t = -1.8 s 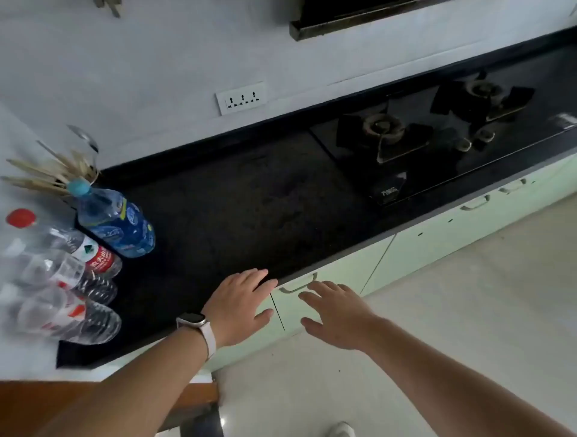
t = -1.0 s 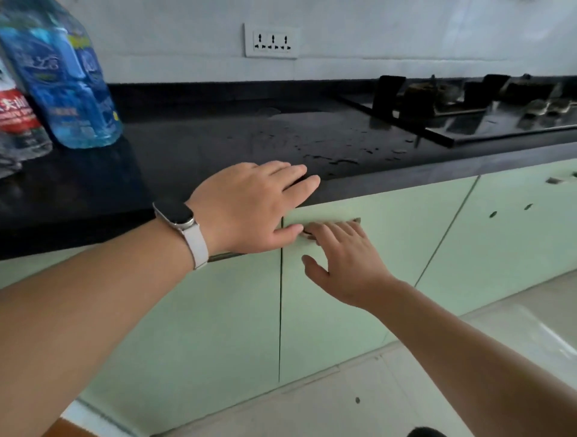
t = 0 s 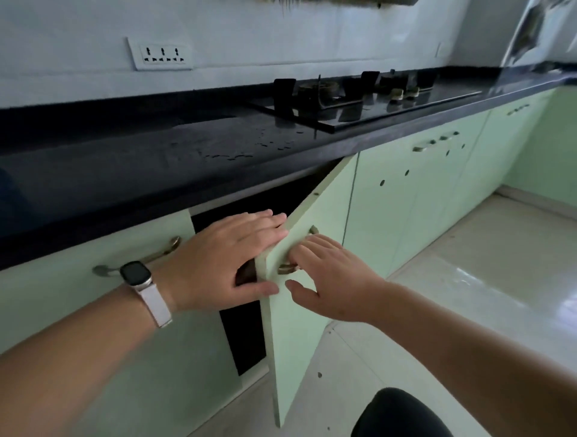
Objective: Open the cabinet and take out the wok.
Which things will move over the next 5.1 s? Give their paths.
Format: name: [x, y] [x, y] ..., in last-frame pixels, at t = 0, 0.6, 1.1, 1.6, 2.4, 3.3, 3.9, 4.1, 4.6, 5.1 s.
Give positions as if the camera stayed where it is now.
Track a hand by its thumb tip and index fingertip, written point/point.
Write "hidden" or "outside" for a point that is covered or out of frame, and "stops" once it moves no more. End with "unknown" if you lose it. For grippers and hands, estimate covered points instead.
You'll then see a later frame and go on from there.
light green cabinet door: [308, 279] [381, 309] [406, 287] [407, 276] [422, 258] stops
left hand: [280, 284]/[286, 226] [414, 301]/[433, 235] [475, 258]/[496, 216] [433, 244]/[463, 201] [240, 191]/[262, 160] [246, 185]/[268, 155] stops
right hand: [289, 281]/[299, 271] [474, 297]/[463, 250] [537, 297]/[537, 259] [468, 271]/[468, 239] [283, 249]/[281, 229] [236, 281]/[229, 258] [286, 240]/[288, 233] [286, 232]/[291, 229] [289, 250]/[290, 254] [294, 280]/[294, 276]

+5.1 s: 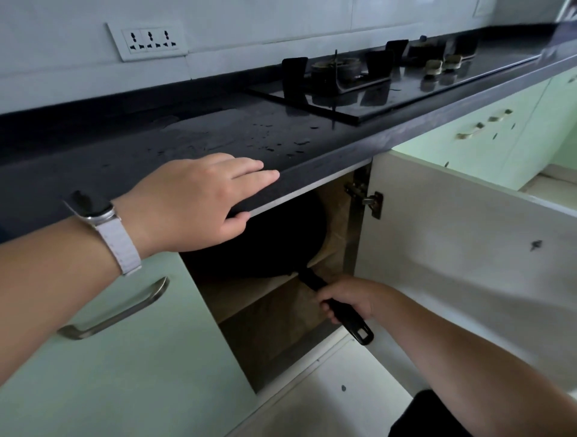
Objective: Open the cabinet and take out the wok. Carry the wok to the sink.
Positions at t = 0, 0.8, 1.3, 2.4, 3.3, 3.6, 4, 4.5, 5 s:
black wok with long handle: [261, 236] [262, 234] [263, 235] [300, 289] [515, 228] hidden hidden hidden hidden
left hand: [245, 208]/[274, 167] [244, 205]/[272, 168] [248, 205]/[275, 168] [246, 206]/[275, 162] [260, 270]/[281, 221] unknown
right hand: [313, 305]/[312, 300] [298, 290]/[292, 290] [293, 296]/[295, 294] [339, 383]/[346, 383] outside unknown

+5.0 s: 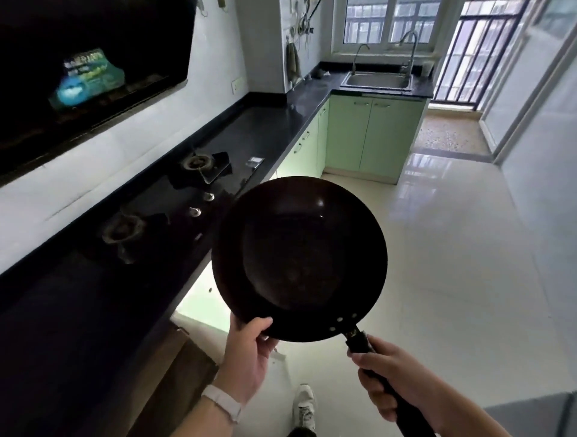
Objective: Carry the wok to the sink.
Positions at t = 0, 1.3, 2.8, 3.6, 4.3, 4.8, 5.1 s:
black wok with long handle: [299, 259] [402, 156] [464, 79] [465, 62] [437, 55] [417, 50] [407, 57]
left hand: [273, 324]/[265, 297] [378, 187]/[374, 175] [439, 102]/[437, 95] [448, 82]/[444, 78] [424, 74]/[421, 70] [405, 67]/[403, 64] [398, 72]/[395, 69]
right hand: [350, 363]/[351, 362] [424, 207]/[424, 207] [472, 110]/[471, 111] [481, 85]/[482, 84] [454, 71]/[455, 70] [430, 63]/[432, 63] [423, 67]/[425, 66]

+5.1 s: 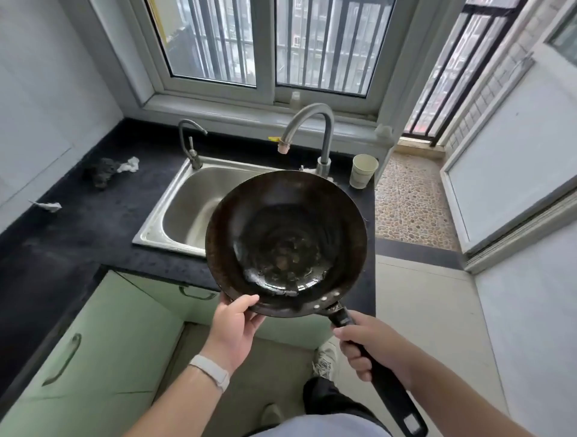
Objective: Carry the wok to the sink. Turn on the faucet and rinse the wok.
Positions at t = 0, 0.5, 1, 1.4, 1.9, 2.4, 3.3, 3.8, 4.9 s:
black wok with long handle: [287, 243] [272, 218] [264, 209] [257, 199] [254, 200] [253, 196] [254, 199] stops
left hand: [257, 298]/[250, 279] [256, 269]/[245, 257] [230, 241]/[221, 238] [233, 175]/[226, 166] [296, 160]/[294, 164] [308, 165]/[303, 167] [296, 173]/[299, 171] stops
right hand: [334, 337]/[340, 333] [324, 271]/[331, 267] [312, 255]/[317, 252] [294, 247]/[299, 245] [293, 241]/[297, 239] [294, 238]/[296, 235] [296, 243]/[298, 240] [295, 241]/[296, 240] [292, 245]/[294, 244]

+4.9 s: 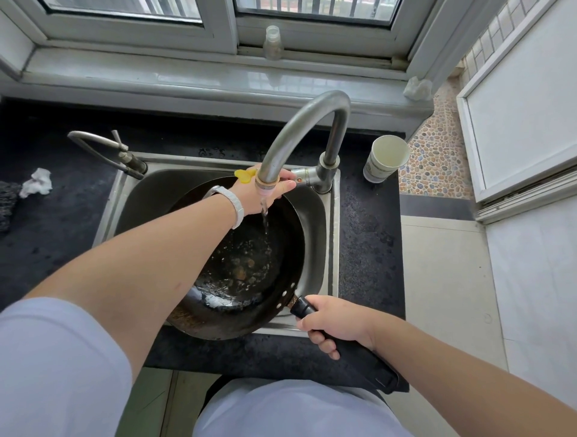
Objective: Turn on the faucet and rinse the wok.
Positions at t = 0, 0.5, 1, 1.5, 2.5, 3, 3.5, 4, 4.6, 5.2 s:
black wok with long handle: [229, 259] [224, 256] [222, 252] [215, 228] [243, 190] [242, 226] [234, 256] [220, 268] [214, 262] [222, 262]
left hand: [293, 183]/[296, 177] [199, 210]/[195, 193] [152, 246]/[155, 238] [141, 250]/[143, 232] [184, 243]/[182, 213] [192, 270]/[193, 252] [176, 296]/[176, 269] [146, 296]/[157, 267] [137, 290]/[142, 261] [146, 283]/[145, 251]
right hand: [297, 326]/[298, 321] [298, 327]/[301, 320] [299, 322]/[300, 315] [297, 310]/[297, 304] [320, 287]/[316, 281] [328, 318]/[319, 310] [314, 340]/[314, 333] [300, 331]/[301, 327] [307, 314]/[311, 313] [311, 307]/[318, 309]

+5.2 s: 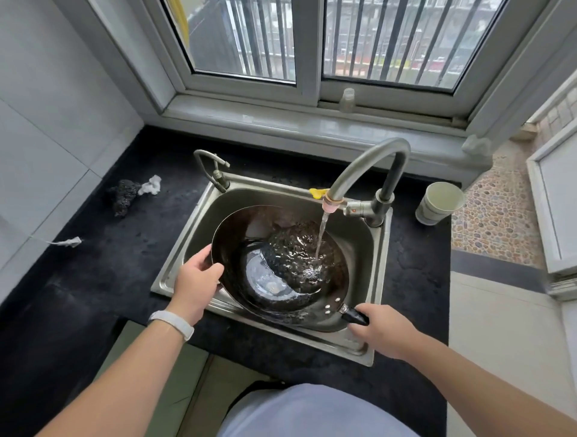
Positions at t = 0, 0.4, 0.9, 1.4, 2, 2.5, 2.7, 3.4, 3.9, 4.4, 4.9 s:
black wok with long handle: [279, 266] [297, 264] [302, 267] [276, 250] [259, 228] [257, 221] [261, 222] [286, 264] [301, 278] [330, 290] [349, 293]
left hand: [219, 269]/[225, 243] [238, 262]/[242, 234] [245, 258]/[253, 230] [220, 259]/[217, 228] [209, 260]/[193, 225] [209, 266]/[187, 233] [212, 271]/[190, 238] [227, 291]/[221, 266] [240, 277]/[245, 249] [264, 281]/[280, 257] [287, 273]/[297, 259]
right hand: [351, 325]/[358, 329] [362, 333]/[367, 340] [362, 336]/[368, 343] [347, 309]/[355, 311] [336, 274]/[339, 271] [339, 259]/[344, 251] [344, 259]/[350, 252] [369, 302]/[380, 298] [379, 331]/[392, 333] [413, 351]/[431, 358] [442, 355]/[464, 364]

